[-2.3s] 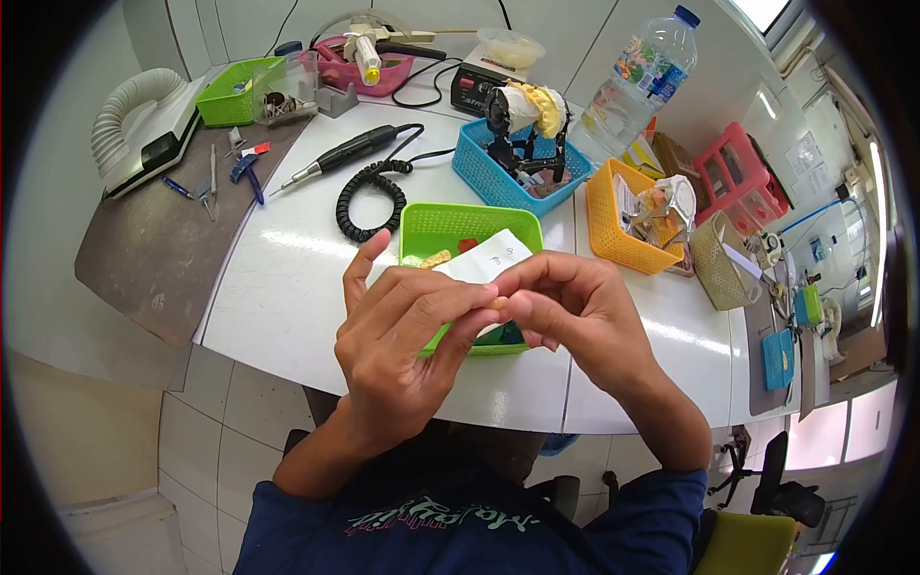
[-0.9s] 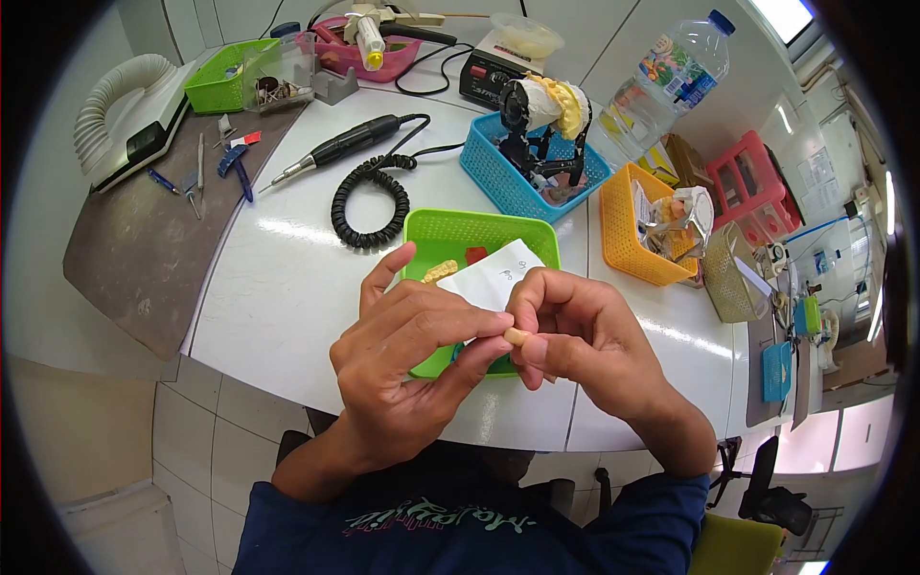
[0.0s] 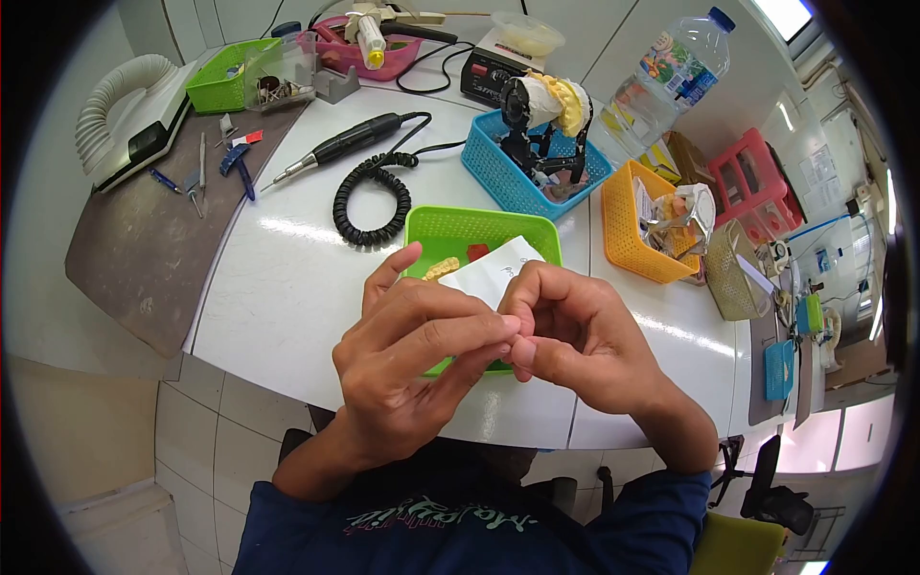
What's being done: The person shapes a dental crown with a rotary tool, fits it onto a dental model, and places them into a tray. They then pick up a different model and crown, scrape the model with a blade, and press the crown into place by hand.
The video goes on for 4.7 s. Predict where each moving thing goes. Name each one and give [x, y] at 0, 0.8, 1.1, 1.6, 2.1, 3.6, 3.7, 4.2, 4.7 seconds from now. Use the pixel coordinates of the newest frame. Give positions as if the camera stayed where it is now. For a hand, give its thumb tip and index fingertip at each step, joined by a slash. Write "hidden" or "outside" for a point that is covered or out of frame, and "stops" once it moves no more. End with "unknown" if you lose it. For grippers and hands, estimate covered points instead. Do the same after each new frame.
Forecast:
small tooth-colored dental crown: [513, 339] [336, 298] [348, 304] [346, 307] [348, 305] hidden hidden [113, 222] [128, 196]
white paper note: [492, 273] [489, 297] [496, 294] [466, 242] [448, 268] stops
yellow plaster dental model: hidden hidden hidden [516, 274] [506, 263] [254, 371] [216, 347] [144, 231] [145, 219]
left hand: [499, 346]/[503, 326] [333, 302]/[333, 304] [338, 305]/[346, 284] [335, 306]/[344, 283] [330, 304]/[345, 286] [120, 303]/[133, 300] [112, 291]/[122, 282] [106, 219]/[118, 210] [124, 193]/[131, 193]
right hand: [507, 351]/[520, 330] [522, 303]/[505, 281] [554, 310]/[528, 290] [533, 233]/[527, 224] [536, 302]/[533, 289] [278, 424]/[267, 381] [244, 392]/[209, 353] [147, 258]/[140, 245] [130, 202]/[133, 198]

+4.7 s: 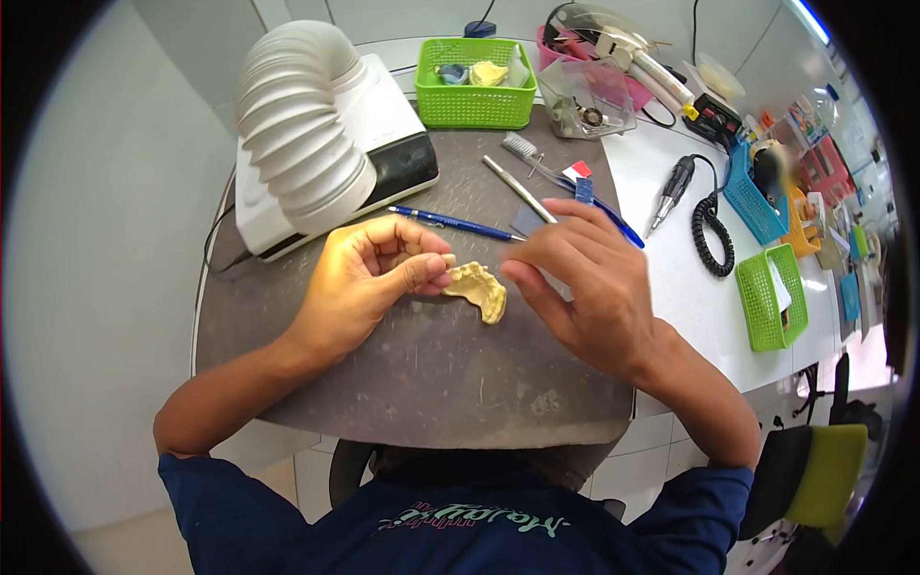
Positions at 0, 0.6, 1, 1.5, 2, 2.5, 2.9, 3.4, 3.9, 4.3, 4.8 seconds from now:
small tooth-colored dental crown: [448, 259] [479, 242] [479, 246] [478, 250] [477, 251] [479, 241] [507, 228] [509, 233] [485, 255] stops
yellow plaster dental model: [477, 289] [477, 289] [477, 289] [477, 289] [477, 289] [477, 289] [477, 289] [454, 245] [460, 231] stops
left hand: [440, 255]/[442, 253] [464, 235]/[466, 238] [462, 244]/[464, 243] [460, 237]/[462, 229] [462, 234]/[464, 231] [464, 244]/[465, 240] [453, 275]/[467, 266] [444, 264]/[473, 233] [449, 238]/[468, 191] [447, 239]/[461, 189] [454, 254]/[458, 194]
right hand: [504, 271]/[525, 264] [484, 250]/[480, 232] [483, 254]/[480, 236] [476, 262]/[480, 241] [474, 263]/[482, 242] [483, 249]/[488, 235] [516, 239]/[514, 220] [519, 237]/[513, 219] [497, 258]/[496, 241] [493, 256]/[491, 241] [491, 255]/[488, 237]

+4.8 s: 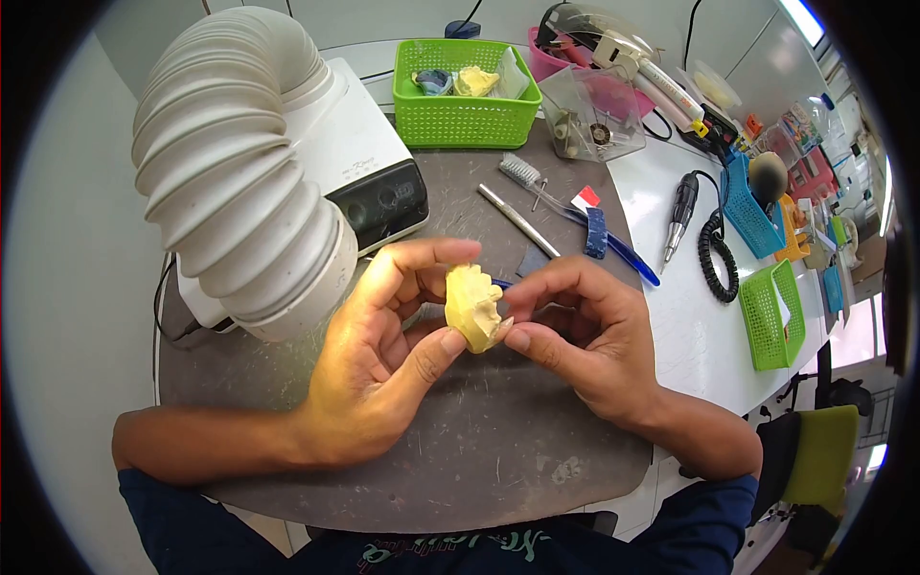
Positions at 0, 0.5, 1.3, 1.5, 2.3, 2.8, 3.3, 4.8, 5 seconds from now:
small tooth-colored dental crown: [503, 329] [505, 336] [510, 329] [510, 332] [528, 319] [528, 319] [528, 319] hidden hidden
yellow plaster dental model: [473, 308] [476, 317] [476, 329] [476, 328] [453, 304] [443, 309] [437, 308] [448, 302] [447, 293]
blue-handled toothbrush: [584, 221] [584, 221] [584, 221] [584, 221] [581, 217] [622, 223] [592, 238] [571, 238] [571, 238]
blue and red paper strip: [595, 231] [595, 231] [595, 231] [595, 231] [599, 234] [646, 225] [623, 260] stops
left hand: [470, 340]/[466, 251] [464, 352]/[474, 265] [471, 368]/[457, 291] [467, 367]/[458, 290] [459, 329]/[446, 269] [460, 336]/[440, 280] [460, 334]/[433, 282] [444, 311]/[459, 244] [440, 299]/[457, 239]
right hand: [513, 331]/[507, 306] [510, 345]/[504, 323] [518, 341]/[507, 313] [521, 340]/[509, 317] [606, 235]/[605, 220] [635, 256]/[644, 196] [640, 318]/[611, 241] [532, 322]/[534, 304] [536, 311]/[530, 293]

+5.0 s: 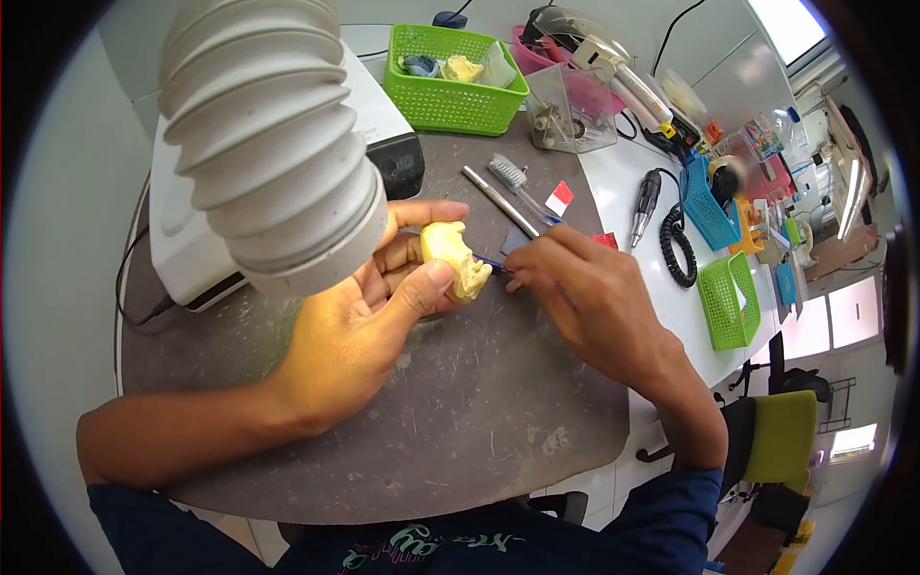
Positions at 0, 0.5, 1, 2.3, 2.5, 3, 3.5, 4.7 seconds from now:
small tooth-colored dental crown: hidden hidden [508, 291] [508, 302] stops
yellow plaster dental model: [454, 260] [462, 257] [475, 265] [480, 273] [479, 279] [477, 299] [474, 304] [487, 306]
left hand: [450, 265]/[458, 212] [476, 288]/[460, 210] [482, 303]/[467, 224] [485, 329]/[474, 223] [485, 336]/[470, 231] [482, 350]/[458, 254] [485, 355]/[455, 261] [490, 293]/[475, 257]
right hand: [523, 285]/[518, 268] [529, 287]/[525, 277] [522, 289]/[509, 271] [518, 299]/[510, 287] [515, 307]/[510, 292] [511, 320]/[514, 285] [510, 325]/[513, 294] [519, 300]/[509, 312]

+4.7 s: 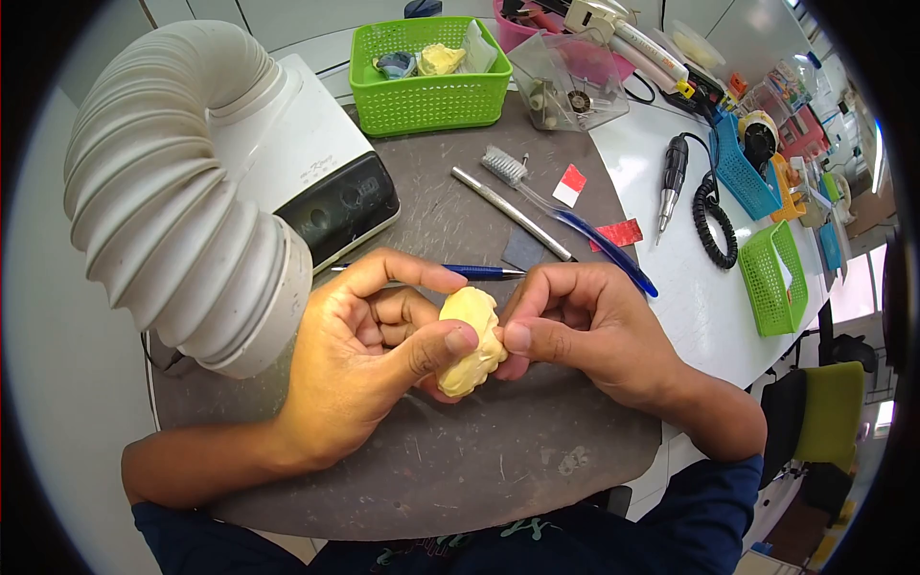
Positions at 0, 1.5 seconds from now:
yellow plaster dental model: [469, 341] [479, 306]
left hand: [465, 330]/[457, 282] [471, 341]/[474, 274]
right hand: [506, 331]/[503, 338] [488, 373]/[494, 264]

